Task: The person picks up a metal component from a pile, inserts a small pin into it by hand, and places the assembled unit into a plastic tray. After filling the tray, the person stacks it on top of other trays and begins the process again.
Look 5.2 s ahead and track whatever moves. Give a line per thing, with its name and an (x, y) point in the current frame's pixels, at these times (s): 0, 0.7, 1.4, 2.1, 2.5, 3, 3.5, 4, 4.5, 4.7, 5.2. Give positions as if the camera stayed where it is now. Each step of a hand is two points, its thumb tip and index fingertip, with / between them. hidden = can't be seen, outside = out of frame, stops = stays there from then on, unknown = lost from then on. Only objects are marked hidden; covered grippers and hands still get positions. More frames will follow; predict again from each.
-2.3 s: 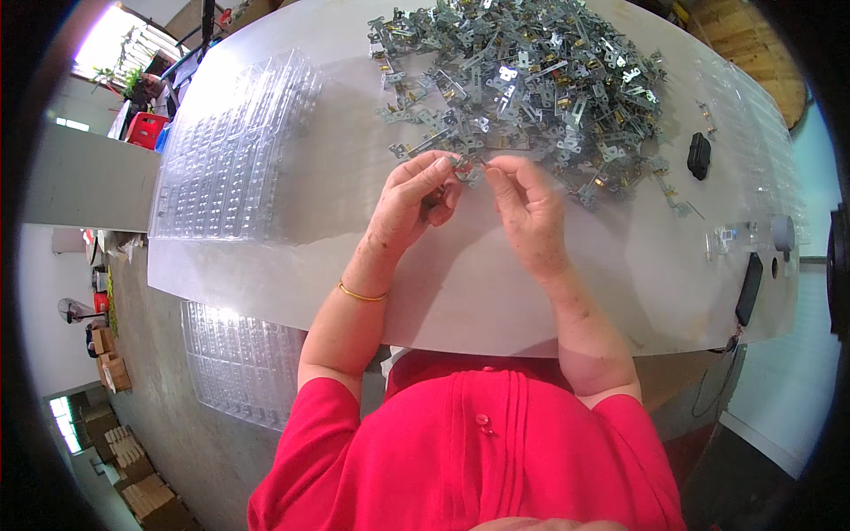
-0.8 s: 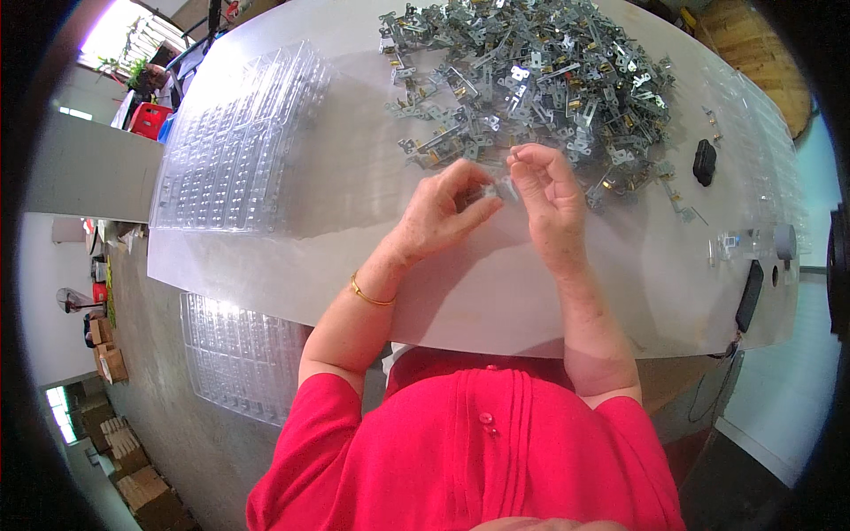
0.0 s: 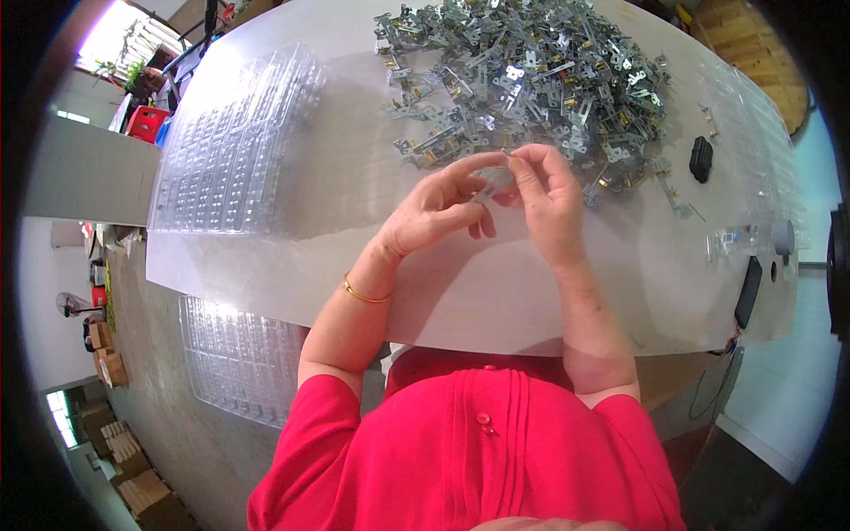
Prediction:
metal bracket with brass spring: (486, 190) (471, 176) (472, 176) (479, 218) (476, 222) (485, 218) (333, 188) (158, 129) (178, 118) (184, 119) (193, 123)
thin metal pin tool: (506, 154) (491, 163) (483, 178) (511, 151) (506, 151) (510, 155) (442, 207) (381, 258) (367, 277) stops
left hand: (483, 210)/(498, 158) (476, 185)/(466, 127) (473, 188)/(473, 132) (465, 230)/(466, 226) (463, 228)/(459, 223) (472, 236)/(466, 219) (323, 214)/(311, 201) (159, 134)/(159, 138) (178, 124)/(175, 125) (182, 126)/(181, 125) (188, 127)/(186, 125)
right hand: (514, 159)/(512, 158) (503, 171)/(506, 163) (497, 178)/(504, 175) (521, 154)/(517, 162) (511, 157)/(507, 163) (518, 160)/(515, 163) (510, 175)/(507, 177) (394, 257)/(393, 254) (379, 278)/(379, 272) stops

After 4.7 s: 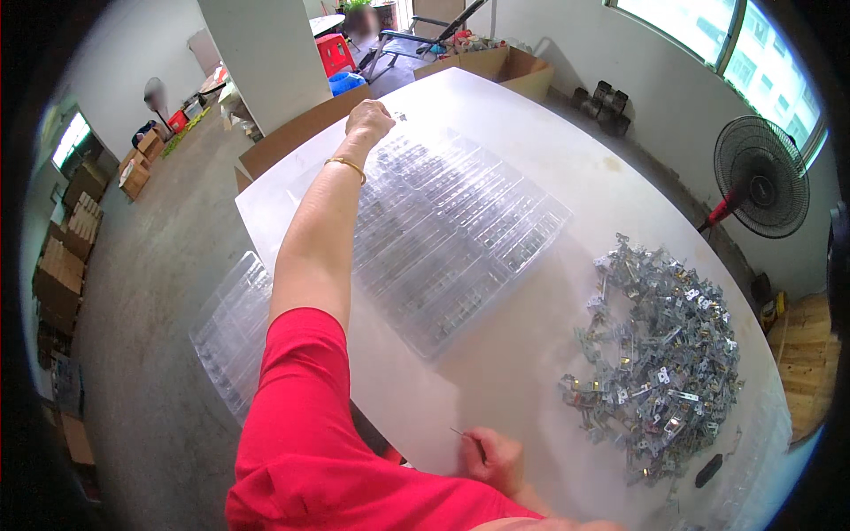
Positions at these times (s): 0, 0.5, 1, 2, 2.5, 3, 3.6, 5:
metal bracket with brass spring: hidden hidden hidden (593, 379) (609, 362) (584, 443) (604, 445) (591, 427)
thin metal pin tool: (457, 431) (457, 432) (447, 427) (494, 452) (511, 447) (607, 430) hidden (596, 433)
left hand: (391, 123)/(389, 119) (393, 127)/(391, 123) (399, 92)/(396, 88) (581, 371)/(579, 364) (592, 355)/(587, 352) (566, 424)/(560, 427) (589, 437)/(588, 429) (586, 426)/(578, 429)
right hand: (465, 441)/(469, 437) (464, 441)/(467, 436) (462, 437)/(465, 431) (505, 462)/(503, 457) (521, 455)/(514, 451) (613, 439)/(606, 433) (615, 436)/(612, 432) (597, 443)/(602, 439)

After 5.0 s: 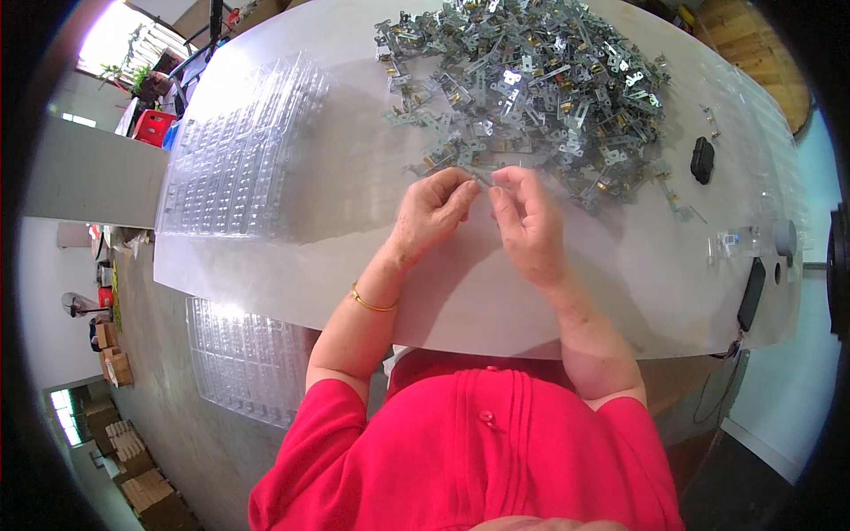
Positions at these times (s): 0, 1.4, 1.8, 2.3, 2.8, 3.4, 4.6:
metal bracket with brass spring: (467, 178) (455, 185) (470, 186) (479, 197) (481, 210) (466, 199) (466, 186)
thin metal pin tool: (483, 181) (484, 178) (486, 186) (479, 180) (510, 171) (507, 170) (484, 183)
left hand: (473, 184)/(476, 194) (450, 168)/(467, 187) (460, 177)/(466, 193) (474, 190)/(474, 203) (480, 202)/(480, 221) (450, 164)/(482, 193) (463, 174)/(478, 189)
right hand: (495, 190)/(498, 182) (494, 190)/(499, 188) (495, 190)/(500, 188) (497, 194)/(486, 188) (512, 180)/(507, 184) (506, 188)/(504, 186) (493, 194)/(492, 197)

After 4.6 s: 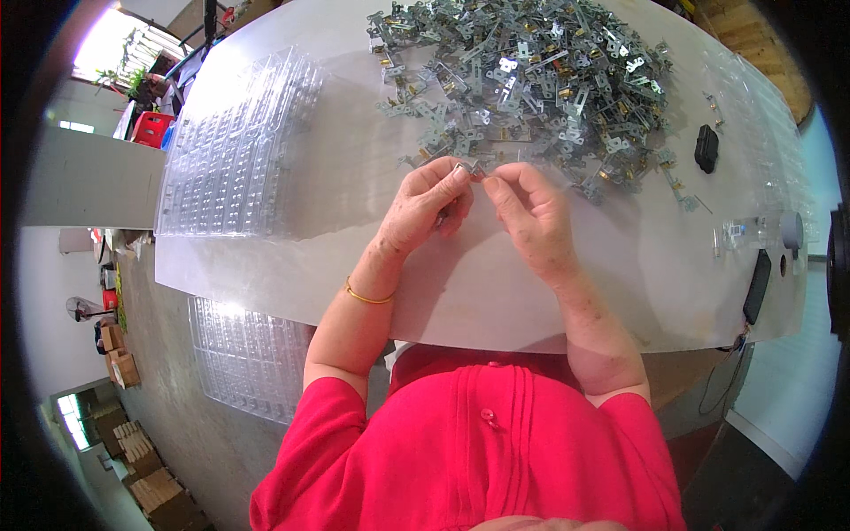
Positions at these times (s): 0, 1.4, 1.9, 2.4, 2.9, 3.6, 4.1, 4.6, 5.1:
metal bracket with brass spring: (464, 177) (469, 183) (462, 168) (462, 169) (481, 186) (473, 181) (483, 186) (475, 175) (477, 172)
thin metal pin tool: (482, 174) (480, 177) (487, 166) (483, 169) (480, 167) (483, 167) (503, 153) (492, 170) (492, 170)
left hand: (460, 165)/(476, 180) (482, 192)/(478, 184) (455, 161)/(473, 178) (454, 163)/(475, 175) (479, 190)/(480, 183) (481, 192)/(473, 179) (477, 200)/(494, 161) (479, 190)/(467, 133) (478, 195)/(472, 137)
right hand: (491, 185)/(490, 187) (491, 183)/(494, 175) (497, 177)/(497, 177) (494, 181)/(494, 180) (502, 179)/(493, 175) (498, 175)/(496, 173) (514, 163)/(513, 162) (503, 182)/(504, 180) (500, 183)/(507, 184)

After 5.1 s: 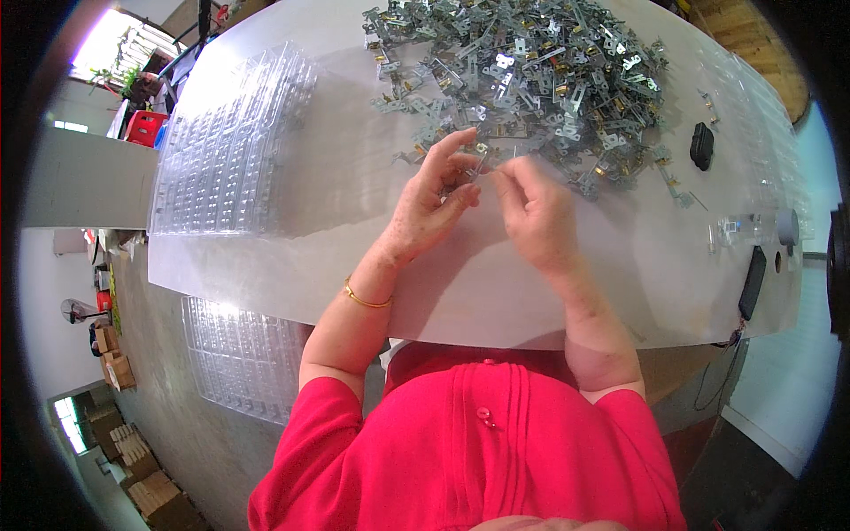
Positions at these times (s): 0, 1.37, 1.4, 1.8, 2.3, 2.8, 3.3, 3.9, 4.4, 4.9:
metal bracket with brass spring: (473, 167) (507, 179) (504, 176) (389, 168) (157, 175) (170, 174) (177, 180) hidden hidden hidden
thin metal pin tool: (487, 166) hidden hidden hidden (357, 315) (361, 316) (358, 314) (354, 318) (351, 322) (370, 317)
left hand: (474, 191)/(467, 133) (497, 199)/(484, 184) (495, 198)/(481, 185) (385, 190)/(374, 179) (158, 186)/(159, 188) (170, 184)/(168, 190) (177, 190)/(175, 192) (169, 188)/(171, 188) (287, 143)/(283, 137) (426, 160)/(419, 153)
right hand: (496, 178)/(503, 180) (528, 148)/(522, 148) (528, 149)/(522, 148) (492, 183)/(488, 180) (372, 308)/(367, 302) (374, 313)/(369, 309) (371, 312)/(364, 307) (372, 314)/(370, 309) (366, 323)/(365, 315) (390, 317)/(386, 311)

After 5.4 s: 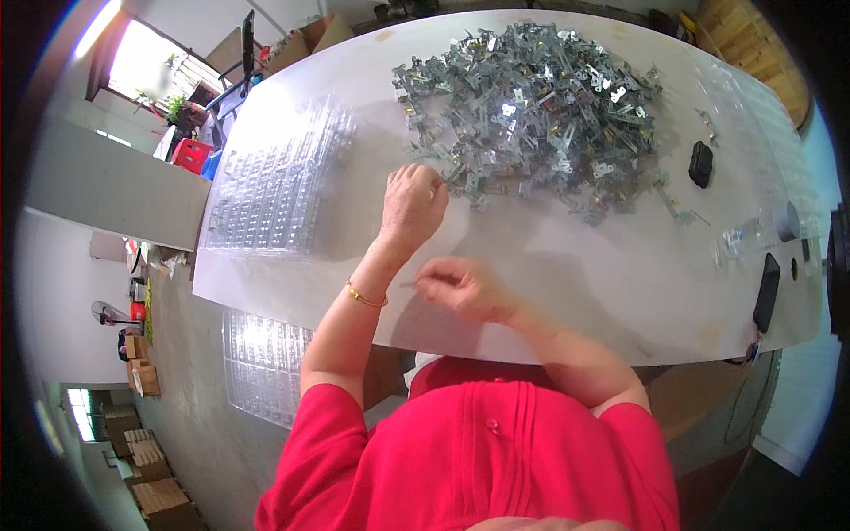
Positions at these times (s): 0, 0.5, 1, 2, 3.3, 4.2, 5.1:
metal bracket with brass spring: (445, 182) (492, 200) (481, 209) (480, 199) (468, 194) (486, 203) (469, 212)
thin metal pin tool: (408, 284) (456, 227) (506, 171) (493, 189) stops
left hand: (440, 186)/(434, 185) (482, 208)/(483, 205) (480, 199)/(488, 207) (471, 189)/(481, 206) (458, 181)/(471, 200) (477, 199)/(481, 217) (462, 186)/(485, 217)
right hand: (425, 286)/(419, 285) (534, 166)/(525, 163) (517, 178)/(511, 178) (499, 195)/(501, 193) (498, 194)/(500, 199) (506, 193)/(497, 200) (496, 200)/(496, 197)

